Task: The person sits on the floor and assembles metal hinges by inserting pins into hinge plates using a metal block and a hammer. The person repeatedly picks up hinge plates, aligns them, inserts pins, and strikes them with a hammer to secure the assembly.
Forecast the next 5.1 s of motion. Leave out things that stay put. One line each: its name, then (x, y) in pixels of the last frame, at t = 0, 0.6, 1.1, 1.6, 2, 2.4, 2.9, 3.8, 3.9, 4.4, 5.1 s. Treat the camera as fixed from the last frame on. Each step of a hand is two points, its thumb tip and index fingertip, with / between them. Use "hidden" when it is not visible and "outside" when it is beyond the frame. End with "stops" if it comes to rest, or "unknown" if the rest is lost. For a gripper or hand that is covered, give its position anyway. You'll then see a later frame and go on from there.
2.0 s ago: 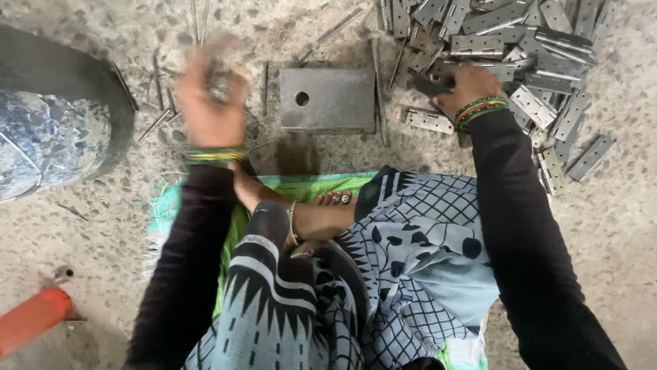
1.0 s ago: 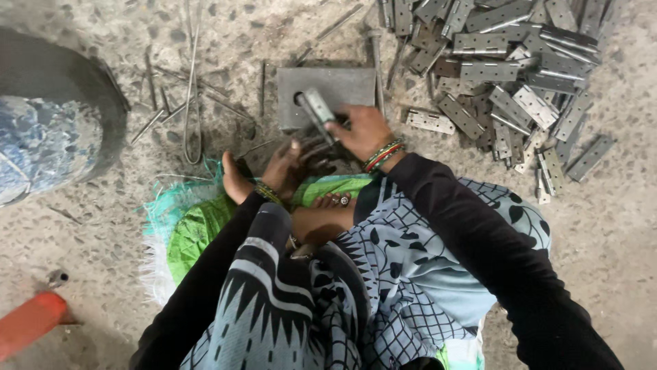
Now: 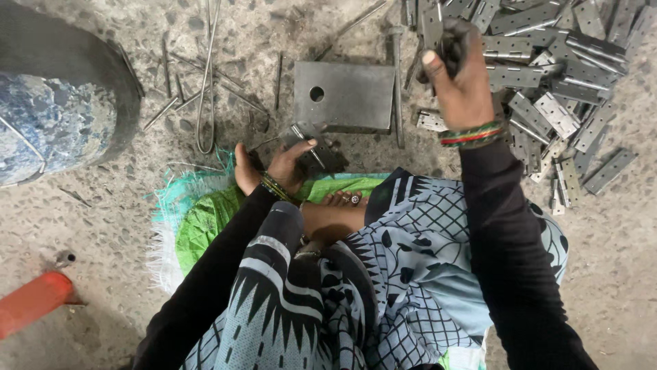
steel butt hinge: (308, 149) (313, 144) (296, 143) (301, 145) (302, 141) (302, 144) (308, 146) (304, 143) (305, 143) (300, 128) (265, 84)
dark steel butt hinge: (433, 36) (367, 81) (322, 131) (323, 132) (316, 127) (316, 134) (325, 131) (347, 98) (351, 94) (354, 93) (359, 85)
shiny silver butt hinge: (432, 121) (432, 121) (432, 121) (432, 121) (432, 121) (432, 121) (432, 121) (432, 121) (432, 121) (430, 112) (459, 125)
left hand: (309, 139)/(316, 135) (310, 136)/(315, 126) (308, 135)/(308, 127) (308, 137)/(306, 130) (309, 138)/(308, 134) (310, 139)/(308, 133) (311, 132)/(309, 129) (310, 134)/(313, 130) (309, 136)/(313, 131) (307, 130)/(307, 127) (350, 102)/(347, 80)
right hand: (430, 63)/(443, 40) (372, 88)/(381, 102) (327, 147)/(340, 133) (333, 148)/(337, 137) (337, 148)/(338, 143) (328, 154)/(336, 143) (332, 143)/(338, 126) (372, 91)/(362, 69) (380, 92)/(380, 57) (436, 122)/(451, 95) (395, 112)/(416, 87)

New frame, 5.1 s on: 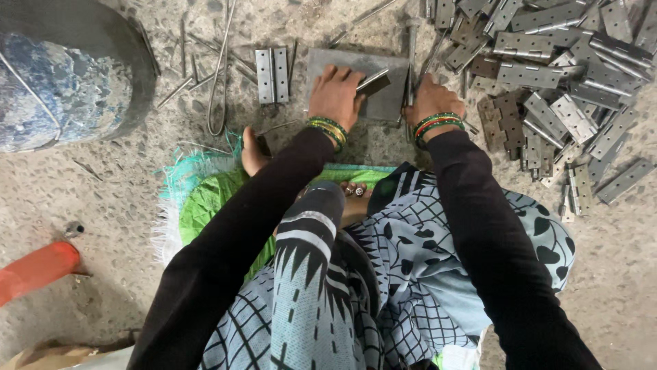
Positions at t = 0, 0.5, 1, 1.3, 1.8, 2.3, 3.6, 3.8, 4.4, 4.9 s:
steel rod hammer with bolt-like head: (413, 72) (412, 71) (412, 70) (408, 70) (460, 33) (473, 28) (420, 42) (409, 68) (435, 29) (412, 93)
dark steel butt hinge: (372, 83) (375, 51) (373, 39) (371, 47) (376, 55) (375, 57) (373, 75) (376, 71) (358, 83) (343, 88)
left hand: (361, 99)/(360, 76) (360, 51)/(366, 38) (376, 51)/(368, 18) (368, 58)/(366, 28) (358, 46)/(365, 42) (359, 48)/(366, 41) (353, 61)/(354, 51) (355, 60)/(360, 48) (348, 94)/(340, 75) (337, 106)/(324, 92)
right hand: (406, 113)/(429, 89) (405, 110)/(424, 86) (399, 110)/(424, 85) (398, 111)/(423, 89) (485, 28)/(464, 43) (448, 70)/(427, 74) (422, 85)/(409, 101) (414, 88)/(401, 101) (418, 86)/(413, 86) (392, 110)/(391, 108)

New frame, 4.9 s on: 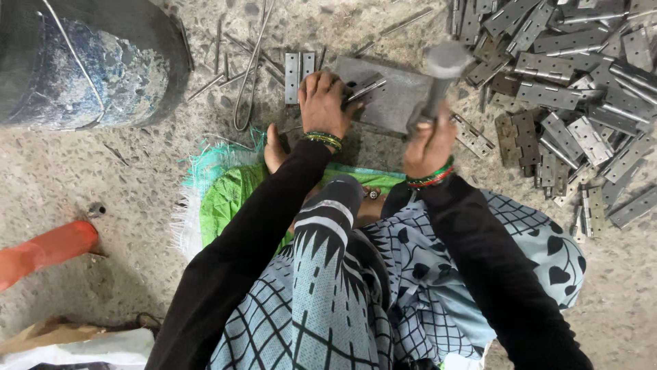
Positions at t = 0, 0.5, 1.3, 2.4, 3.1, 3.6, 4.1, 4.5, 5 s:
steel rod hammer with bolt-like head: (435, 98) (485, 50) (404, 78) (402, 65) (411, 91) (383, 103) (387, 103) (378, 103) (391, 86)
dark steel butt hinge: (363, 89) (367, 93) (359, 97) (344, 66) (352, 80) (347, 90) (338, 73) (337, 72) (287, 77)
left hand: (357, 106)/(346, 92) (356, 107)/(345, 87) (346, 104)/(343, 79) (343, 90)/(321, 67) (344, 107)/(321, 77) (342, 106)/(313, 76) (335, 103)/(303, 74) (336, 101)/(314, 76) (289, 87)/(260, 78)
right hand: (413, 114)/(411, 112) (478, 94)/(459, 97) (417, 97)/(434, 103) (419, 91)/(428, 97) (411, 106)/(413, 103) (397, 111)/(406, 119) (400, 111)/(417, 126) (395, 112)/(412, 130) (403, 98)/(419, 107)

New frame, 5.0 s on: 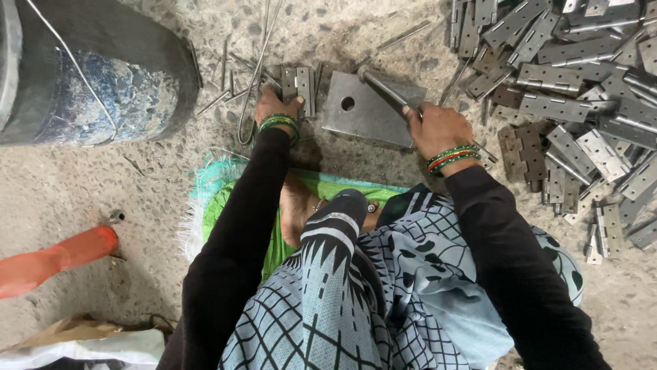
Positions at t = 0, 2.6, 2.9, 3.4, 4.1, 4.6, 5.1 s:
steel rod hammer with bolt-like head: (393, 99) (461, 75) stops
right hand: (406, 110)/(424, 119) (481, 128)/(511, 34) (464, 141)/(491, 29) (467, 159)/(496, 39) (460, 163)/(482, 47) (455, 164)/(475, 56) (456, 157)/(474, 53)

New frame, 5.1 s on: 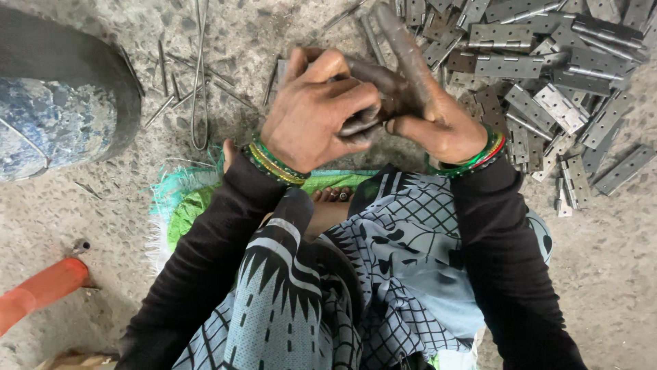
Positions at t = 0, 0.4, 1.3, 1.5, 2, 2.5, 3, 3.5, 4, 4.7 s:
shiny silver butt hinge: hidden hidden (437, 101) (451, 89) (376, 83) (334, 129) (321, 134) (317, 134) (314, 137) (296, 132)
grey steel butt hinge: (508, 66) (508, 66) (508, 66) (508, 66) (508, 66) (508, 66) (508, 66) outside (343, 66) (319, 118)
left hand: (368, 144)/(369, 105) (376, 140)/(372, 111) (337, 126)/(335, 122) (330, 128)/(334, 126) (323, 124)/(331, 121) (320, 127)/(329, 124) (311, 122)/(327, 121) (317, 122)/(340, 125) (315, 124)/(335, 124) (312, 128)/(312, 120)
right hand: (403, 134)/(392, 17) (403, 134)/(398, 13) (446, 110)/(466, 87) (440, 105)/(470, 81) (381, 78)/(393, 70) (340, 127)/(350, 122) (419, 73)/(427, 65) (507, 31)/(540, 15) (362, 99)/(374, 93) (340, 121)/(343, 117)

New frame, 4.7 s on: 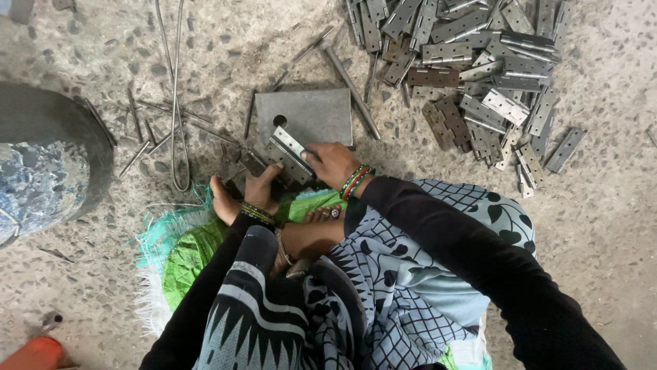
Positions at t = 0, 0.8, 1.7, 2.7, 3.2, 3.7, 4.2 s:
shiny silver butt hinge: (263, 169) (270, 175) (276, 174) (261, 169) stops
grey steel butt hinge: (292, 153) (278, 168) (279, 170) (265, 165) (272, 163) stops
grey steel butt hinge: (448, 54) (430, 64) (316, 114) (267, 161) (275, 159) stops
folded grey steel hinge: (461, 28) (461, 28) (461, 28) (461, 28) (461, 28) (461, 28) (447, 38)
right hand: (304, 152)/(306, 148) (436, 71)/(449, 42) (330, 122)/(330, 102) (300, 136)/(279, 119) (396, 104)/(354, 23) (375, 122)/(354, 17) (459, 50)/(455, 14)

